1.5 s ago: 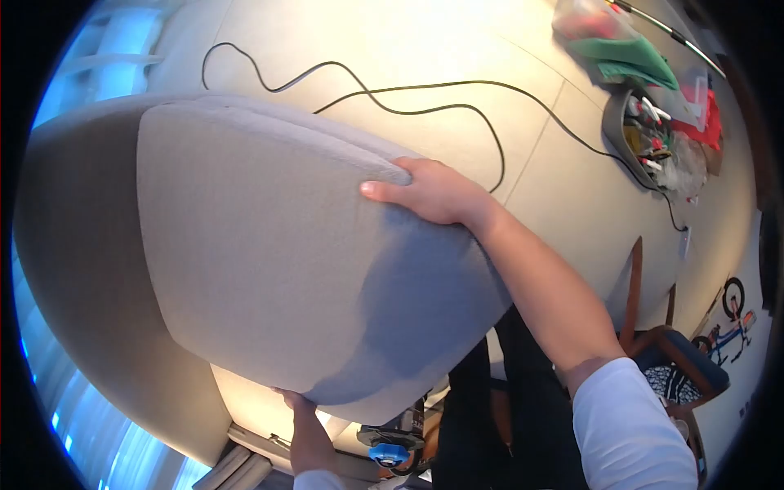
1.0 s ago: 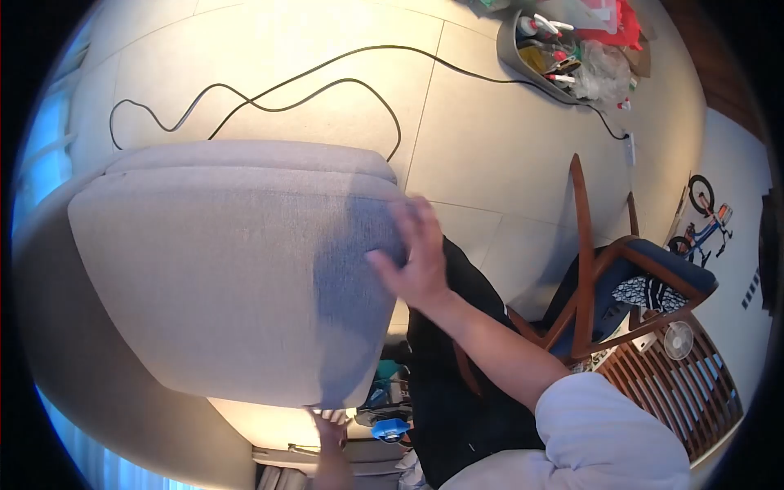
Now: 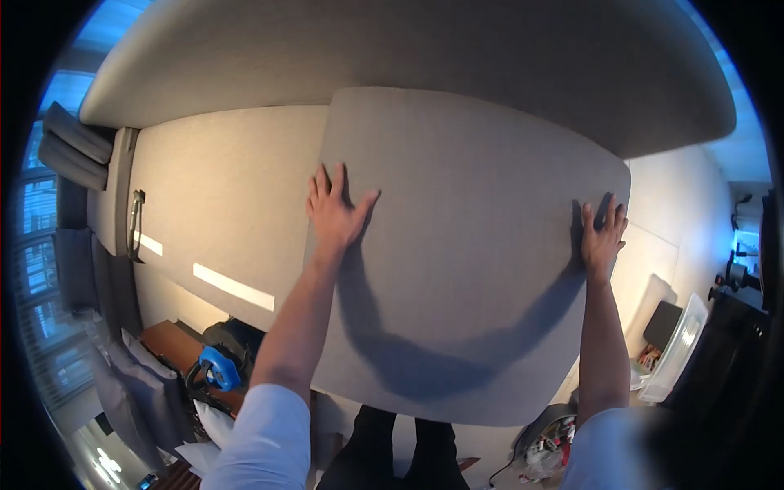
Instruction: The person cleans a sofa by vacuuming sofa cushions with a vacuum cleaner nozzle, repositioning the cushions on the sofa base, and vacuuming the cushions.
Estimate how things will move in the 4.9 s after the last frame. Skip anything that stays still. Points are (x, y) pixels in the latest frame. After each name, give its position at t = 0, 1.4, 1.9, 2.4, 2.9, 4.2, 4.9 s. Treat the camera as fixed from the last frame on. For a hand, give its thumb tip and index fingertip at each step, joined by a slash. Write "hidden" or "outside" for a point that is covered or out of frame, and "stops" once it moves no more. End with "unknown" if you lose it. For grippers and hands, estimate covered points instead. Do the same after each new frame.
grey sofa seat cushion: (459, 245) (508, 211) (465, 234) (474, 276) (438, 270) (464, 245) (464, 245)
left hand: (377, 193)/(339, 163) (512, 126)/(468, 118) (518, 120)/(485, 104) (308, 397)/(332, 395) (335, 351)/(346, 337) outside (222, 463)/(233, 463)
right hand: (582, 207)/(612, 194) (530, 130)/(551, 138) (537, 127)/(557, 127) (468, 100)/(490, 101) (445, 99)/(471, 96) (570, 386)/(579, 367) (402, 467)/(419, 456)

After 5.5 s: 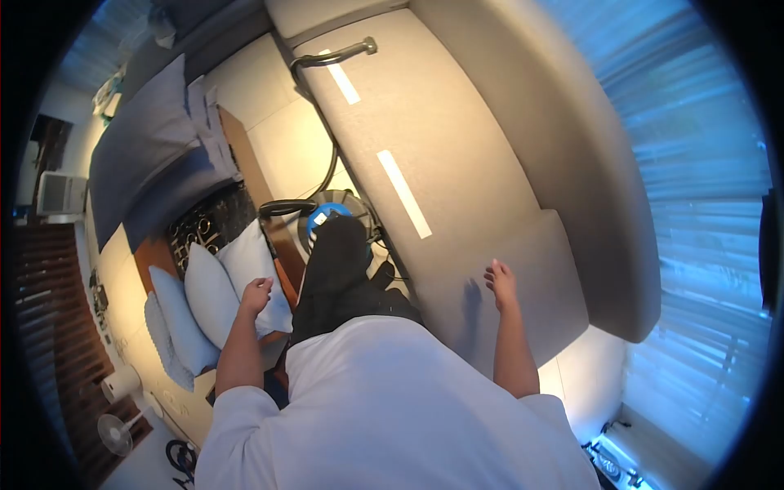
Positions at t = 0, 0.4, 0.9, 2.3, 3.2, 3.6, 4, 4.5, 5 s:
left hand: (273, 277)/(270, 282) (276, 295)/(274, 298) (277, 169)/(273, 172) (192, 32)/(191, 39) outside outside outside outside outside
right hand: (496, 262)/(491, 266) (467, 293)/(463, 296) (511, 278)/(510, 279) outside unknown

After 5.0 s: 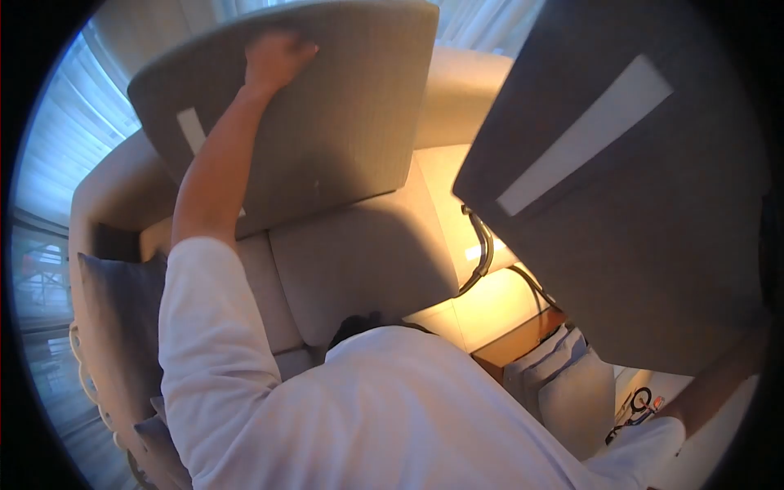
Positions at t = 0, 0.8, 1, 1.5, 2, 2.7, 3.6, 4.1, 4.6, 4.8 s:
grey sofa cushion with white strip: (300, 122) (277, 20) stops
grey sofa cushion with white strip: (637, 208) (353, 171) (369, 154) (349, 154) stops
vacuum nozzle with black hose: (479, 230) (479, 230) (479, 230) (479, 230) (477, 223) (490, 182) (487, 184) (470, 221) (512, 238) (504, 239)
left hand: (318, 53)/(292, 42) (171, 210)/(164, 213) (218, 225)/(201, 222) (357, 332)/(348, 338) (507, 281)/(488, 280) (524, 265)/(510, 255) (458, 260)/(448, 256) (481, 276)/(462, 275) (541, 272)/(527, 269) (534, 277)/(524, 275)

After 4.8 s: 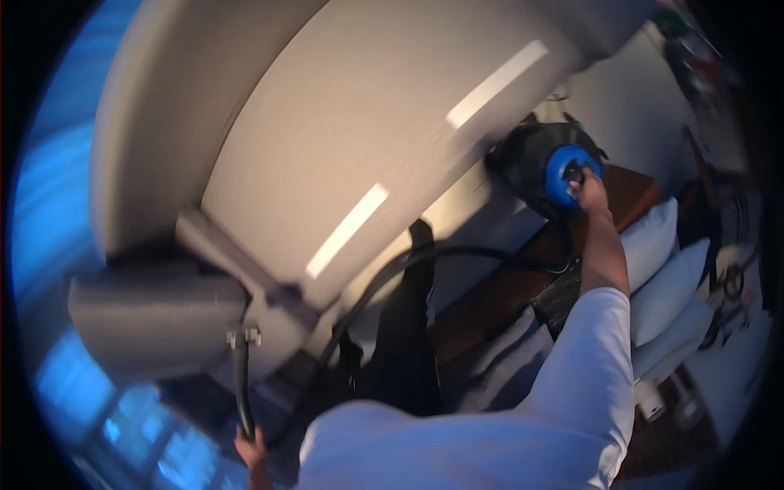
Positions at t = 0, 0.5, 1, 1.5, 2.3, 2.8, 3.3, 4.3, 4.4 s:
vacuum nozzle with black hose: (241, 361) (245, 381) (193, 426) (95, 372) (117, 397) (218, 400) (141, 366) (129, 380) (153, 371)
blue and black vacuum canister: (554, 168) (508, 220) (466, 266) (238, 477) hidden hidden hidden hidden hidden
left hand: (259, 426)/(248, 426) (266, 438)/(260, 446) (233, 447)/(238, 448) (132, 399)/(133, 394) (168, 424)/(169, 423) (255, 423)/(254, 421) (205, 397)/(202, 395) (184, 402)/(184, 398) (207, 399)/(206, 392)
right hand: (572, 184)/(582, 169) (527, 238)/(542, 227) (468, 274)/(486, 269) (95, 357)/(88, 327) (79, 366)/(72, 342) (88, 368)/(77, 341) (90, 367)/(75, 344) (88, 386)/(84, 362) (91, 386)/(83, 361)

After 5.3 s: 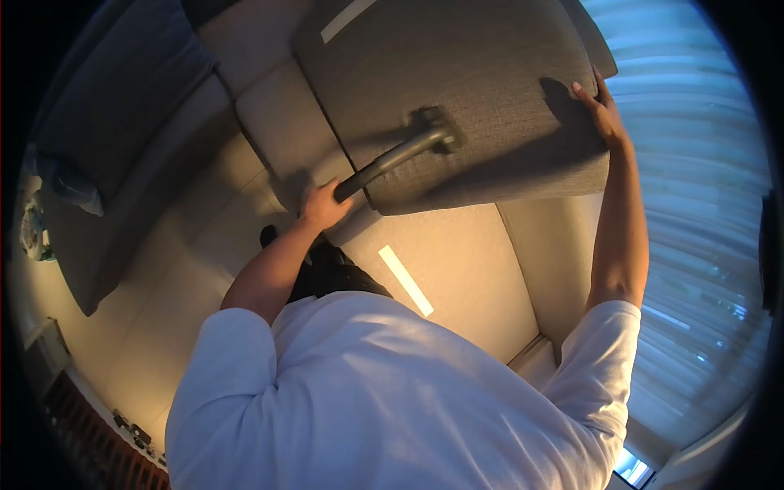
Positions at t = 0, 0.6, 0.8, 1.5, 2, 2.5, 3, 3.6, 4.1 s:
vacuum nozzle with black hose: (404, 149) (496, 77) (407, 110) (338, 121) (374, 98) (500, 62) (311, 139) (324, 107) (342, 122)
left hand: (348, 199)/(340, 179) (393, 152)/(380, 134) (351, 170)/(339, 153) (306, 182)/(297, 168) (322, 164)/(312, 154) (418, 133)/(399, 109) (289, 199)/(279, 190) (290, 167)/(280, 156) (293, 169)/(289, 159)
right hand: (573, 81)/(590, 66) (585, 53)/(597, 56) (559, 56)/(582, 35) (547, 64)/(578, 33) unknown

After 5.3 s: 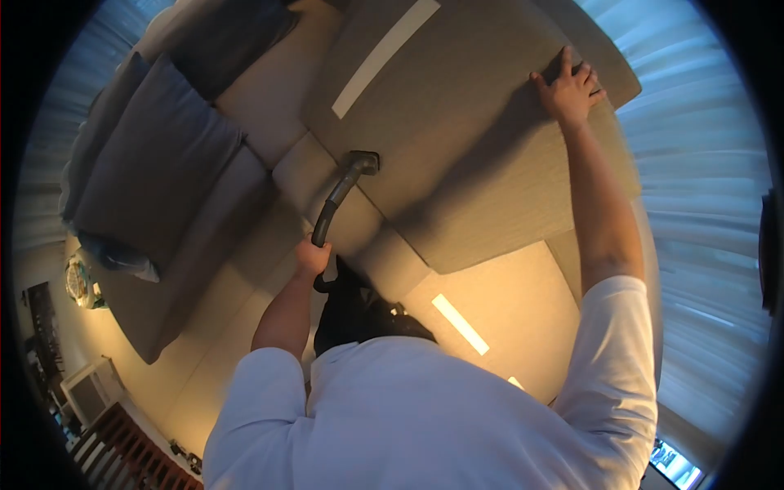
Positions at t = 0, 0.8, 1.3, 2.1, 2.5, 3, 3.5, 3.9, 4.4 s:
vacuum nozzle with black hose: (347, 184) (426, 92) (438, 4) outside (345, 56) (348, 142) (400, 26) (350, 113) outside
left hand: (329, 241)/(320, 235) (387, 162)/(369, 145) (391, 90)/(376, 88) (326, 85)/(315, 79) (293, 133)/(286, 128) (310, 212)/(303, 208) (363, 109)/(353, 105) (315, 179)/(306, 168) (366, 43)/(349, 44)
right hand: (535, 74)/(567, 49) (527, 74)/(553, 35) (506, 46)/(532, 5) (500, 41)/outside (504, 42)/(536, 3) (437, 16)/(437, 12) (474, 27)/outside (473, 32)/outside (470, 5)/outside

